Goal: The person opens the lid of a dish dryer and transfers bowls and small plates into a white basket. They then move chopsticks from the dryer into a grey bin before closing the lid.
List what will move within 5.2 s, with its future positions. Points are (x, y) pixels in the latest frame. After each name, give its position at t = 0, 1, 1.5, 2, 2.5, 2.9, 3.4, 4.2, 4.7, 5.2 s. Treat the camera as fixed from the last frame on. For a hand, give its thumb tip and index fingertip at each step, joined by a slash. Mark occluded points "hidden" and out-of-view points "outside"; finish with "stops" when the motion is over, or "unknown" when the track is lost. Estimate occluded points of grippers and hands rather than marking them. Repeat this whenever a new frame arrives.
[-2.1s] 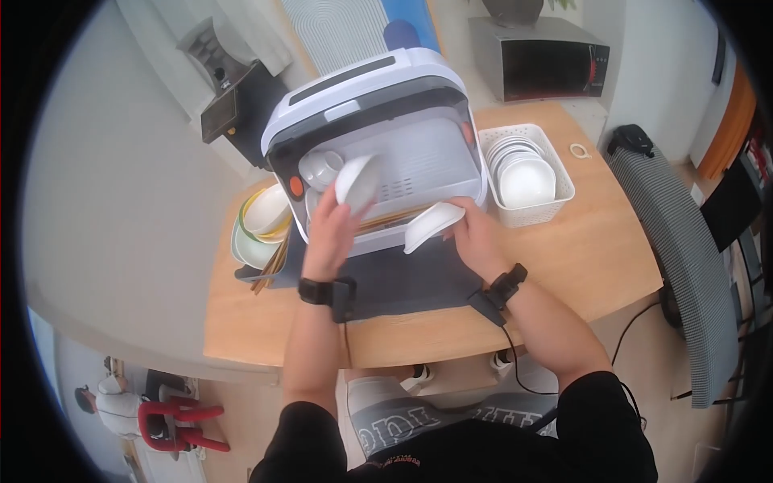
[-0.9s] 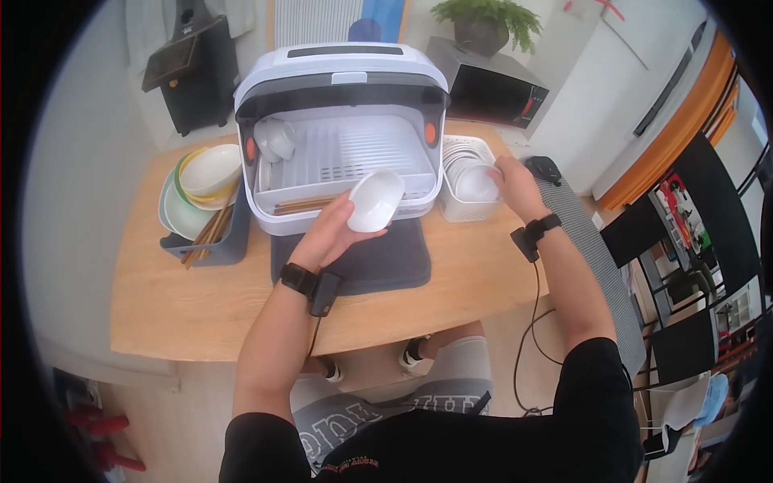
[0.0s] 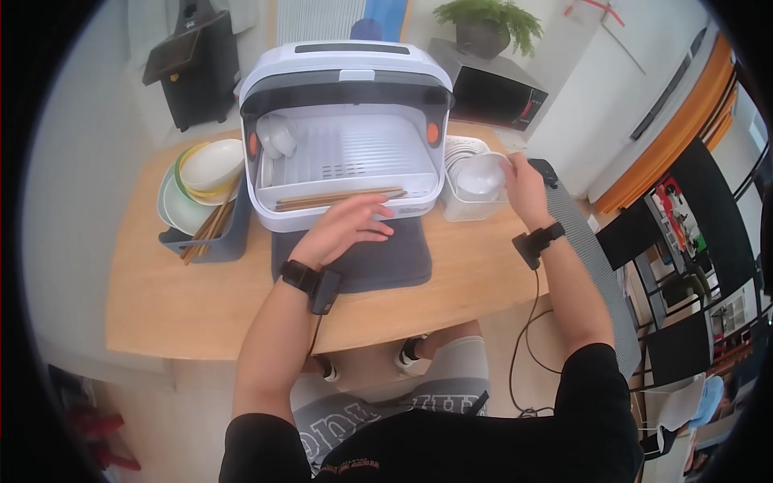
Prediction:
white bowl: (281, 139) (281, 139) (281, 139) (288, 139) (322, 129) (404, 188) (400, 192) (397, 196) (397, 196) hidden
white bowl: (268, 135) (268, 135) (268, 135) (268, 135) (268, 135) (268, 135) (282, 141) hidden hidden (281, 149)
left hand: (364, 206)/(384, 198) (368, 212)/(383, 205) (358, 173)/(360, 157) (270, 154)/(297, 135) (321, 142)/(330, 115) (409, 197)/(410, 179) (269, 156)/(291, 128) (267, 160)/(285, 134) stops
right hand: (502, 165)/(505, 163) (399, 198)/(401, 197) (405, 200)/(406, 201) (404, 199)/(406, 201) (408, 199)/(411, 193) (421, 192)/(410, 183) (427, 189)/(419, 188) stops

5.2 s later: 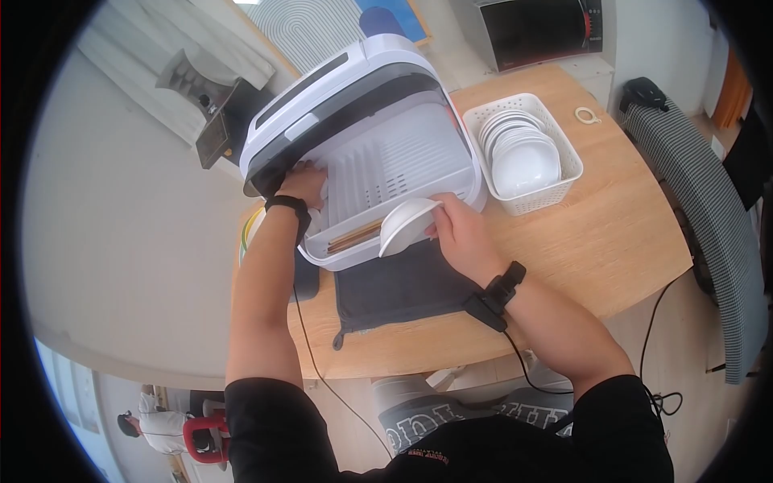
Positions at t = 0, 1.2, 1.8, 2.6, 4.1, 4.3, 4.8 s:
white bowl: hidden (407, 224) (407, 226) (412, 219) (515, 172) (490, 190) hidden
white bowl: (322, 188) (320, 184) (319, 187) (339, 217) (384, 251) (393, 262) (510, 174)
left hand: (315, 205)/(321, 175) (316, 197)/(320, 179) (309, 206)/(318, 176) (308, 231)/(346, 192) (360, 239)/(409, 220) (367, 247)/(418, 229) (371, 247)/(413, 227)

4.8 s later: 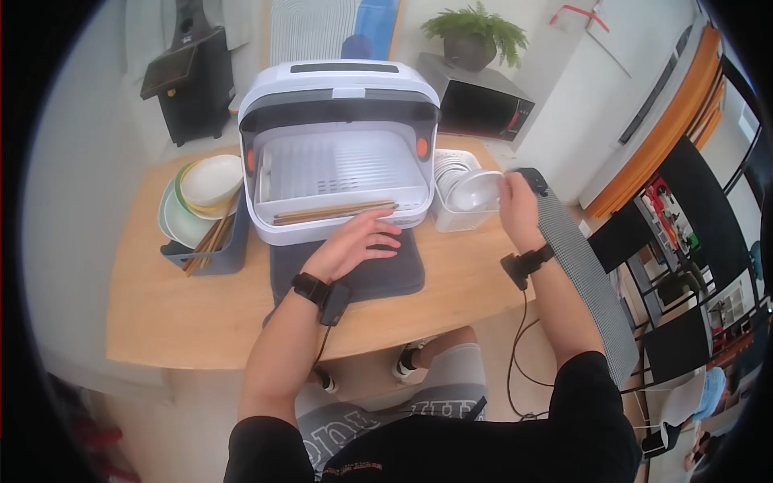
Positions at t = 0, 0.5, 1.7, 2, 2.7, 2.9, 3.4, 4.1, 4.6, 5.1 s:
small white saucer: hidden hidden (264, 185) (264, 185) (264, 185) (264, 185) (305, 189) (378, 197) (403, 210) (405, 210)
left hand: (367, 215)/(392, 212) (379, 228)/(396, 221) (465, 213)/(460, 169) (458, 215)/(457, 169) (454, 218)/(454, 171) (450, 217)/(457, 173) (280, 173)/(277, 167) (363, 220)/(368, 208) (296, 153)/(301, 147) (259, 162)/(265, 162)
right hand: (497, 184)/(499, 180) (490, 187)/(493, 184) (489, 192)/(479, 172) (484, 189)/(478, 172) (485, 195)/(479, 171) (486, 193)/(489, 166) (425, 211)/(420, 204) (415, 216)/(406, 199) (422, 216)/(412, 199) (423, 218)/(417, 203)

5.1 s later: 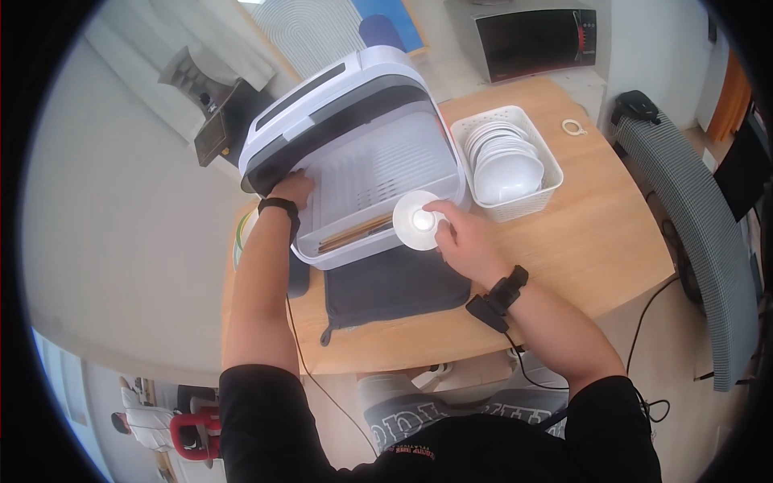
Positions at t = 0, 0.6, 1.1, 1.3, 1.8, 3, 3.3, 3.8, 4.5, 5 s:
small white saucer: (419, 220) (415, 225) (497, 181) (503, 179) (502, 182) hidden hidden hidden hidden hidden
small white saucer: hidden (307, 193) (329, 265) (359, 270) (411, 287) (508, 182) stops
left hand: (299, 194)/(308, 189) (312, 211)/(308, 188) (300, 266)/(330, 257) (335, 271)/(362, 263) (388, 284)/(412, 278) (498, 183)/(472, 186) (496, 186)/(463, 188) (454, 218)/(424, 229) (340, 238)/(342, 234) (348, 239)/(345, 231)
right hand: (441, 225)/(429, 210) (438, 225)/(427, 210) (518, 177)/(520, 172) (529, 175)/(532, 169) (519, 176)/(528, 169) (563, 192)/(566, 185) (560, 191)/(563, 184) (566, 189)/(567, 184) (408, 225)/(407, 221) (421, 223)/(420, 218)

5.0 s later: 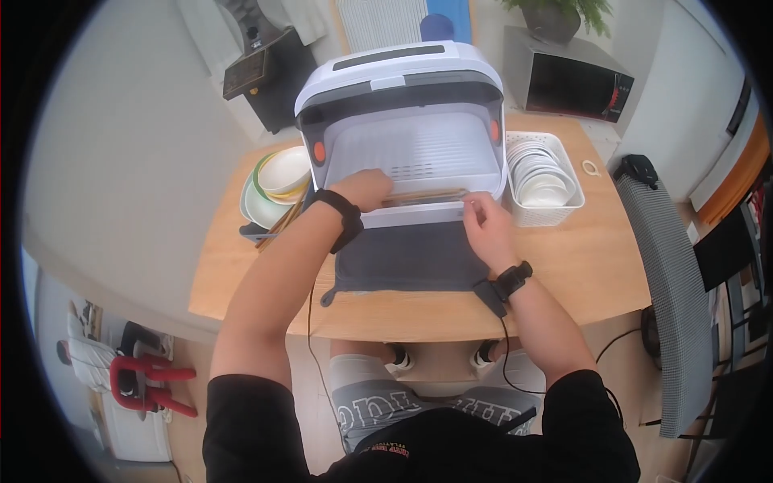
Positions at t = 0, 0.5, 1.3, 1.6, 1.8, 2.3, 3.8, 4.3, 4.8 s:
bunch of wooden chopsticks: (411, 196) (411, 197) (413, 197) (409, 195) (412, 197) (409, 192) (276, 216) (280, 221) (283, 215)
left hand: (381, 204)/(378, 197) (376, 200)/(376, 198) (377, 196)/(379, 196) (372, 196)/(375, 197) (373, 198)/(377, 198) (372, 193)/(370, 191) (258, 245)/(254, 249) (264, 245)/(261, 247) (271, 232)/(270, 230)

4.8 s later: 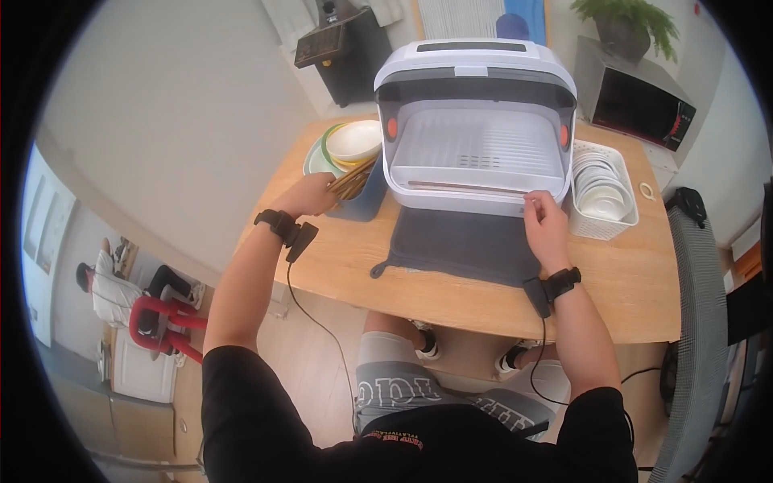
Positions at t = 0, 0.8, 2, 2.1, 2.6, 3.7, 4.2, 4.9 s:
brown wooden chopstick: (466, 187) (466, 187) (485, 191) (485, 190) hidden (345, 175) (339, 181) (361, 167)
left hand: (333, 196)/(332, 195) (347, 192)/(340, 179) (459, 209)/(451, 189) (460, 210)/(450, 190) (459, 211)/(452, 197) (313, 205)/(318, 204) (312, 208)/(324, 197) (346, 180)/(351, 171)

